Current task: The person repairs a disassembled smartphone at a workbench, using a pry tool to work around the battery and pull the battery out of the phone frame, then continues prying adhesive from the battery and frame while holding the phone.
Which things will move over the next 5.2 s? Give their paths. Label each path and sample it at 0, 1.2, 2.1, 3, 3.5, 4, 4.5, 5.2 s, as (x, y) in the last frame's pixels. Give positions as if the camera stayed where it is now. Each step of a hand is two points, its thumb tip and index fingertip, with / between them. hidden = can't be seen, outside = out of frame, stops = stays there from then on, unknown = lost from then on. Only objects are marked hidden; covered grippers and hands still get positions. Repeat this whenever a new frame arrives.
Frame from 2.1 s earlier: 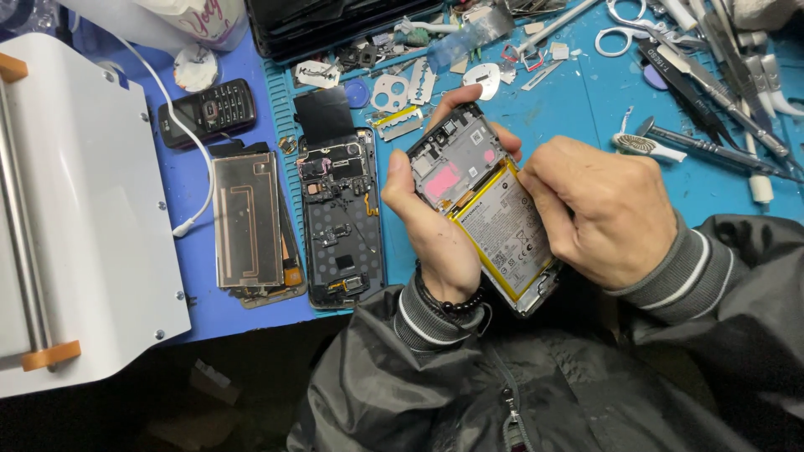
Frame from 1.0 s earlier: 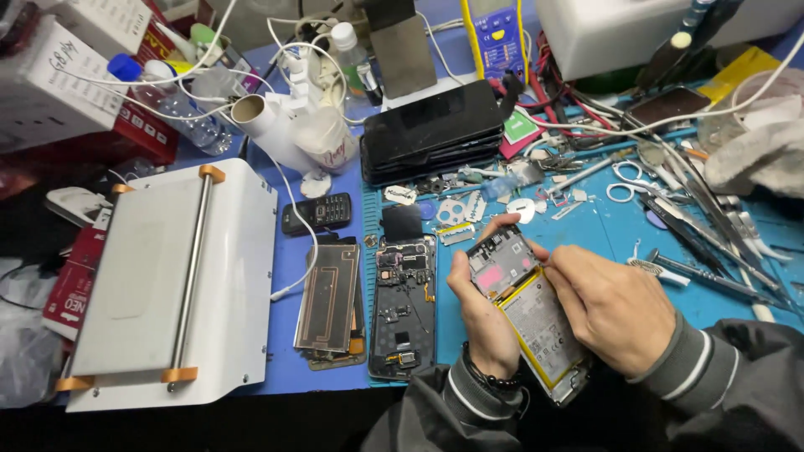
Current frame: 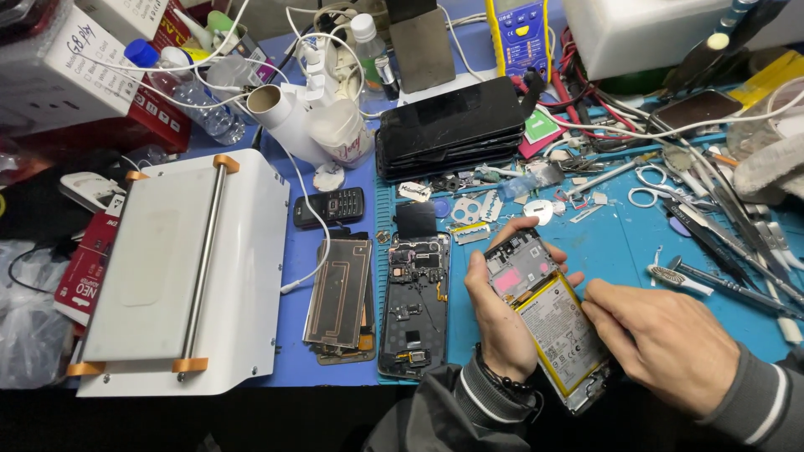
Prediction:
opened smartphone with yellow-edged battery: (546, 319) (532, 292) stops
thin clear plastic pry tool: (579, 296) (575, 292) (553, 270) (558, 264) (543, 260) (552, 268) stops
left hand: (475, 253)/(535, 216) (464, 241)/(522, 206) stops
right hand: (596, 317)/(599, 318) (583, 306)/(592, 315) (564, 279)/(569, 286) (570, 275)/(572, 276) (557, 264)/(566, 273) (565, 280)/(566, 281) stops

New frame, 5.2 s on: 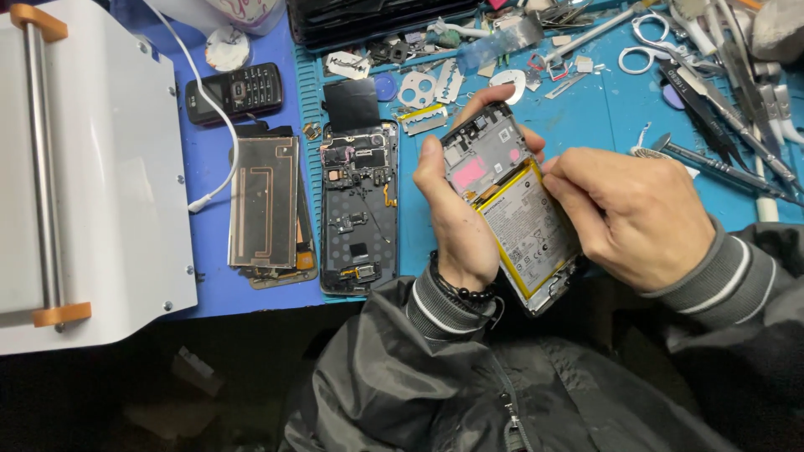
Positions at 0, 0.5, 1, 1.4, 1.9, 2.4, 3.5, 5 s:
thin clear plastic pry tool: (541, 166) (537, 165) (537, 165) (536, 164) (533, 159) (534, 161) (574, 225) (561, 212)
right hand: (554, 182)/(557, 189) (552, 177)/(560, 188) (547, 170)/(565, 190) (556, 184)/(559, 175) (549, 174)/(548, 177) (546, 177)/(549, 181) (588, 248)/(592, 249) (573, 222)/(583, 233)

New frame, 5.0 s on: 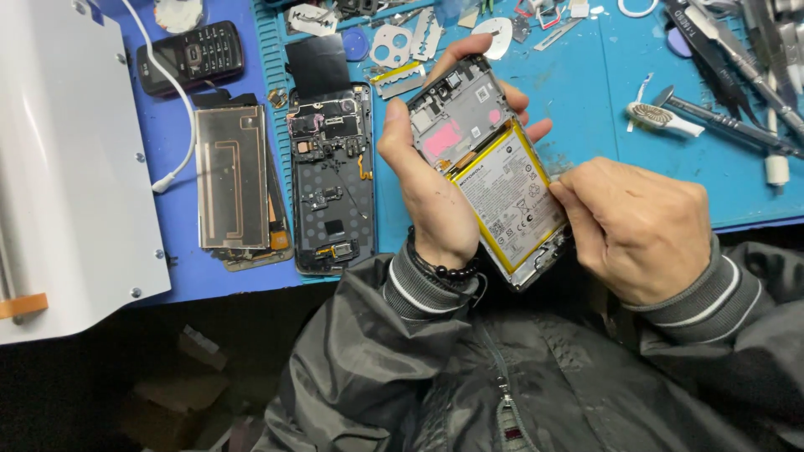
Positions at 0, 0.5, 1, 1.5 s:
thin clear plastic pry tool: (555, 173) (559, 177) (543, 161) hidden
right hand: (569, 184)/(578, 197) (571, 191)/(582, 201) (557, 171)/(558, 181) (526, 124)/(533, 139)

